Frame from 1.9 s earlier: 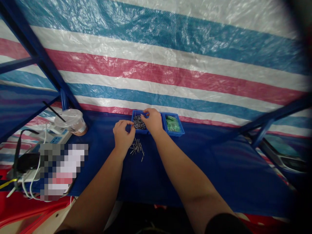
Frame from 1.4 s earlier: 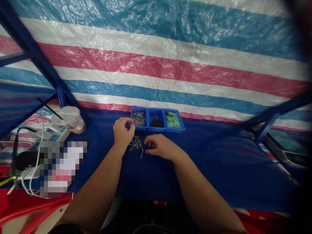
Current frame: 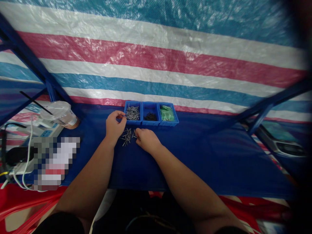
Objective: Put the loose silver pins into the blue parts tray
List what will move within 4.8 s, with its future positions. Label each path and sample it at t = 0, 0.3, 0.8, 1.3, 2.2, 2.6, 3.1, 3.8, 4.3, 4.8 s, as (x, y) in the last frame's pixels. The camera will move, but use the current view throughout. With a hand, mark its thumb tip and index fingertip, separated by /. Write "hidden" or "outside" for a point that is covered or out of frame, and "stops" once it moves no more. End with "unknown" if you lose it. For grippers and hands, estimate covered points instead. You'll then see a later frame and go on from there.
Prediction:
silver pin: (135, 133) (137, 130) (134, 107) hidden hidden hidden hidden hidden hidden hidden
silver pin: hidden (134, 133) (134, 133) (134, 133) (133, 134) (138, 125) (140, 122) (143, 123) (142, 123) hidden
left hand: (123, 117)/(125, 115) (123, 117)/(124, 115) (123, 117)/(124, 114) (123, 117)/(124, 115) (126, 118)/(127, 117) (136, 126)/(139, 123) (135, 123)/(136, 121) (128, 111)/(129, 110) (139, 126)/(139, 128) (133, 112)/(131, 117)
right hand: (139, 138)/(137, 137) (140, 132)/(141, 133) (136, 107)/(141, 108) (135, 118)/(136, 116) (137, 136)/(134, 134) (139, 129)/(141, 127) (143, 124)/(146, 124) (146, 124)/(147, 124) (145, 124)/(145, 122) (149, 122)/(150, 119)

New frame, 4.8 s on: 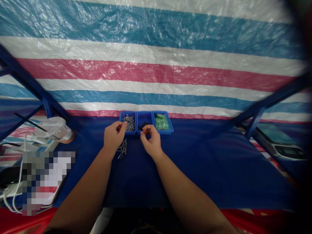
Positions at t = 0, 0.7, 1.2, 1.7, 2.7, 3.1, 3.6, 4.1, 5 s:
silver pin: hidden hidden (128, 144) (133, 137) hidden hidden hidden hidden hidden
left hand: (126, 124)/(125, 129) (118, 125)/(117, 132) (124, 130)/(122, 134) (131, 140)/(132, 141) (131, 125)/(131, 124) (127, 130)/(129, 128) (126, 131)/(129, 130) stops
right hand: (142, 133)/(143, 129) (130, 153)/(124, 152) (134, 146)/(131, 146) (137, 138)/(135, 137) (148, 134)/(147, 131) (148, 130)/(146, 127) (147, 131)/(146, 128) (148, 130)/(146, 127) (143, 135)/(144, 131)

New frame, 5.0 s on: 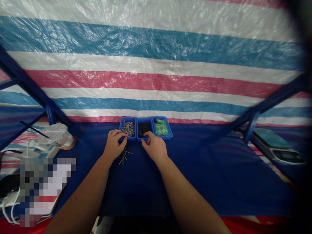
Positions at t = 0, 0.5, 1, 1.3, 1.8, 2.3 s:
silver pin: (130, 153) (130, 153) (128, 140) hidden hidden hidden
left hand: (126, 137)/(128, 136) (121, 134)/(122, 133) (117, 143)/(117, 142) (118, 152)/(118, 147) (117, 151)/(119, 150) (113, 156)/(118, 151)
right hand: (143, 140)/(144, 136) (133, 154)/(132, 154) (132, 141)/(130, 140) (132, 140)/(133, 135) (125, 159)/(126, 155) (134, 154)/(131, 152)

